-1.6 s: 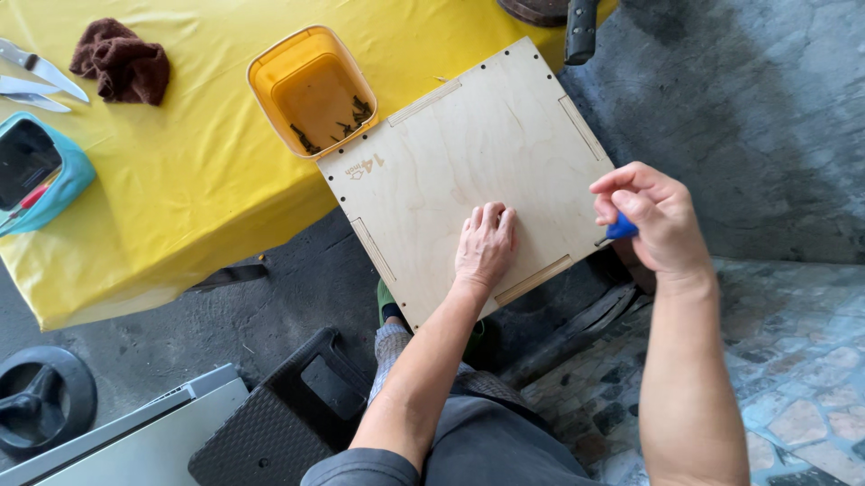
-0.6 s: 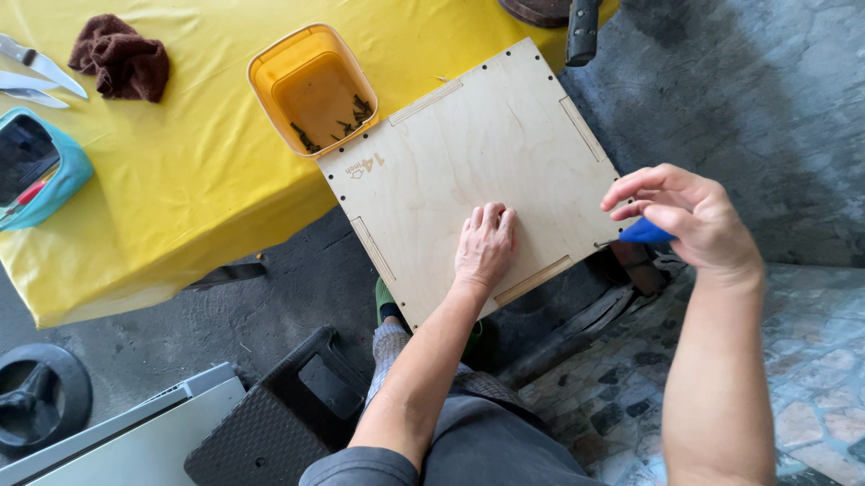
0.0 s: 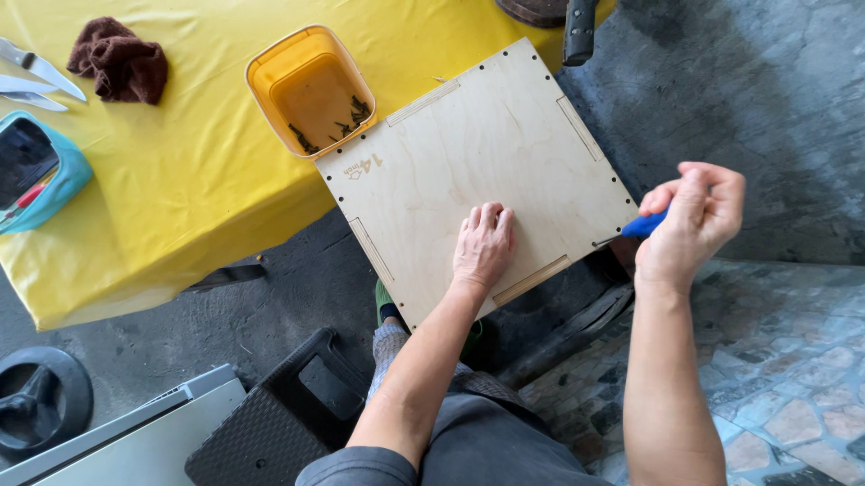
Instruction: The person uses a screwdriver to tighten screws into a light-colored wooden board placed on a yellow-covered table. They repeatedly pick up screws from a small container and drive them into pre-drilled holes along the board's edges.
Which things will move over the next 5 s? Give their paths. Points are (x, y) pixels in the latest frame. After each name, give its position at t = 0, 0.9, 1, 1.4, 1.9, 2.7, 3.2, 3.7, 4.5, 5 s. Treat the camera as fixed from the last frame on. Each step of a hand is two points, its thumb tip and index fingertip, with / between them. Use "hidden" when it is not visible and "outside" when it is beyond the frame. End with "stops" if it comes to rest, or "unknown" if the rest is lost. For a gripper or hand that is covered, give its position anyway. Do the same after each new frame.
right hand: (688, 167)/(676, 176) (672, 173)/(662, 179) (648, 169)/(637, 178) (640, 193)/(623, 191) (691, 189)/(676, 186) (666, 181)/(661, 184) (669, 218)/(650, 200) (671, 184)/(673, 190) (712, 208)/(643, 195) (694, 168)/(671, 178)

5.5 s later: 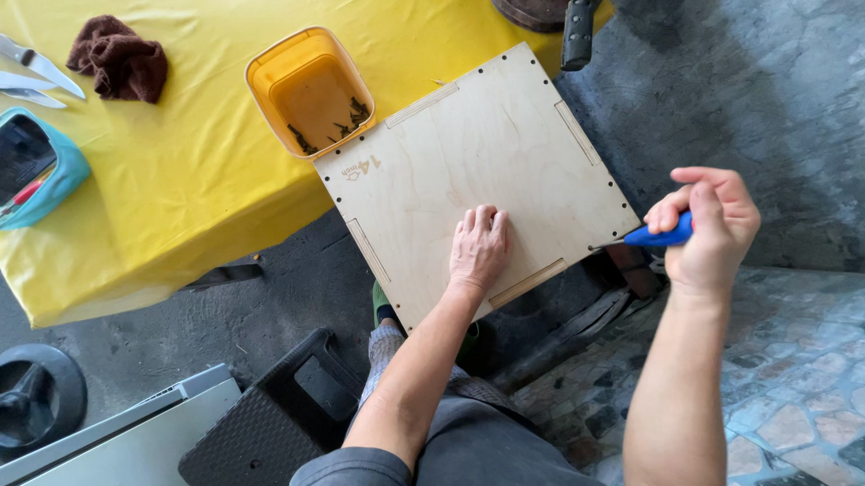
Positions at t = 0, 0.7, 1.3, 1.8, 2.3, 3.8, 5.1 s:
blue screwdriver with red cap: (647, 236) (649, 237) (542, 241) (529, 241) (544, 263) (539, 378) (515, 361)
left hand: (504, 231)/(503, 217) (506, 235)/(507, 219) (389, 116)/(392, 109) (368, 117)/(369, 111) (441, 209)/(446, 201) (481, 318)/(486, 311) (484, 316)/(483, 310)
right hand: (704, 180)/(679, 185) (732, 186)/(684, 204) (586, 207)/(564, 204) (570, 226)/(553, 217) (603, 239)/(584, 236) (607, 364)/(575, 360) (570, 337)/(543, 333)

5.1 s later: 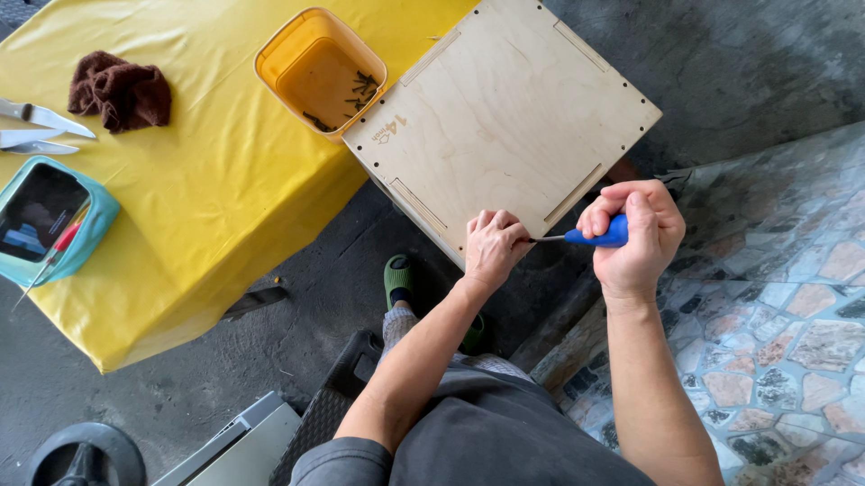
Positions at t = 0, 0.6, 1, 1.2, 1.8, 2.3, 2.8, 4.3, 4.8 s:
blue screwdriver with red cap: (589, 236) (586, 238) (578, 225) (568, 212) (580, 216) (566, 220) (556, 216) (558, 212) (570, 209)
left hand: (528, 244)/(526, 238) (528, 247)/(528, 240) (531, 250)/(534, 230) (537, 250)/(532, 226) (502, 234)/(500, 222) (491, 227)/(486, 224) stops
right hand: (637, 191)/(610, 200) (624, 196)/(600, 204) (613, 192)/(576, 201) (602, 189)/(582, 178) (594, 172)/(599, 175) (563, 193)/(590, 183) (563, 204)/(558, 199) (565, 174)/(578, 177) (596, 173)/(598, 175)

